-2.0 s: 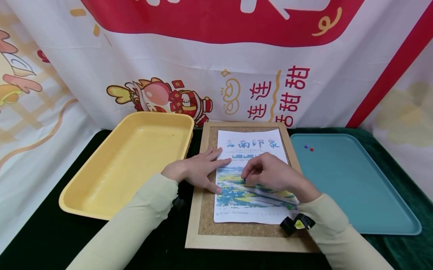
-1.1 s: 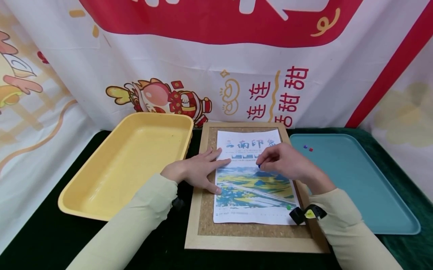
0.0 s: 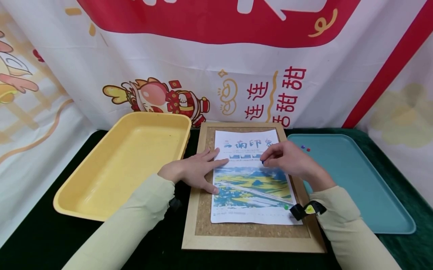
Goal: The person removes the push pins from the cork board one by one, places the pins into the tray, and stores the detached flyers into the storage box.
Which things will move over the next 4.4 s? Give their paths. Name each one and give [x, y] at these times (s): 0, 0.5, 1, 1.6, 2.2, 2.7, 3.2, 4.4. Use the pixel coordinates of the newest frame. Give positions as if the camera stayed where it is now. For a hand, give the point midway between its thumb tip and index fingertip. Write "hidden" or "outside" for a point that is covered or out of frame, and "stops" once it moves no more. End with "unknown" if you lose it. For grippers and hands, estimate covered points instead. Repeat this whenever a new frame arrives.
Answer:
blue push pin: [262, 162] [270, 158] [279, 154] [289, 151] [296, 149] [303, 148] [309, 149] [311, 154]
right hand: [259, 162] [265, 157] [275, 153] [285, 149] [292, 147] [299, 147] [307, 146] [311, 153]

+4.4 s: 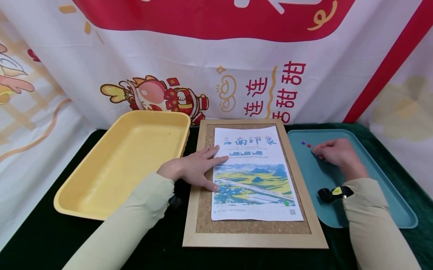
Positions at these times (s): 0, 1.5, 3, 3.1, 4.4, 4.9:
right hand: [312, 149] [312, 149] [308, 150] [306, 152] [278, 188] [274, 198]

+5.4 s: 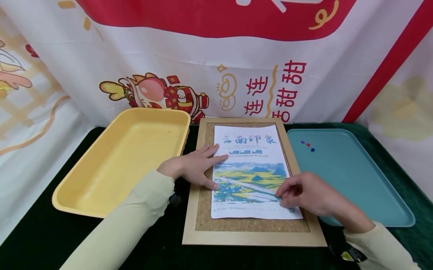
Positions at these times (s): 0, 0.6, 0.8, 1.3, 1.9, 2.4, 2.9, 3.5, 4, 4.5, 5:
green push pin: hidden [285, 200] [285, 200] [285, 200] hidden hidden hidden [288, 181] [297, 166] [306, 153] [311, 151]
right hand: [274, 200] [279, 202] [280, 202] [280, 202] [280, 201] [281, 202] [281, 200] [284, 182] [294, 166] [302, 152] [309, 148]

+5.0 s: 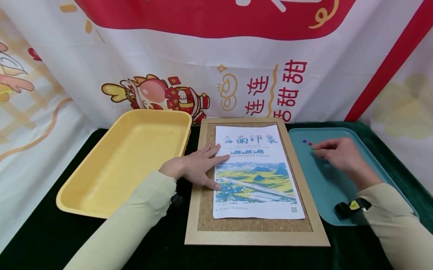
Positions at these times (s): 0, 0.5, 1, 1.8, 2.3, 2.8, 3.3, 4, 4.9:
right hand: [311, 148] [314, 150] [317, 152] [317, 152] [316, 152] [316, 149] [291, 139] [276, 139] [274, 143]

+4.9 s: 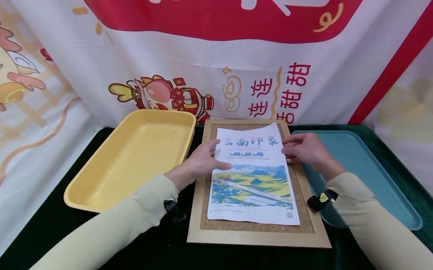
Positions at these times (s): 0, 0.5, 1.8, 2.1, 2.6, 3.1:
landscape flyer: [250, 172] [251, 151] [184, 139] [162, 140] [145, 151] [144, 156]
left hand: [223, 152] [213, 144] [147, 130] [127, 134] [106, 141] [111, 144]
right hand: [277, 144] [282, 135] [222, 121] [201, 126] [182, 130] [176, 136]

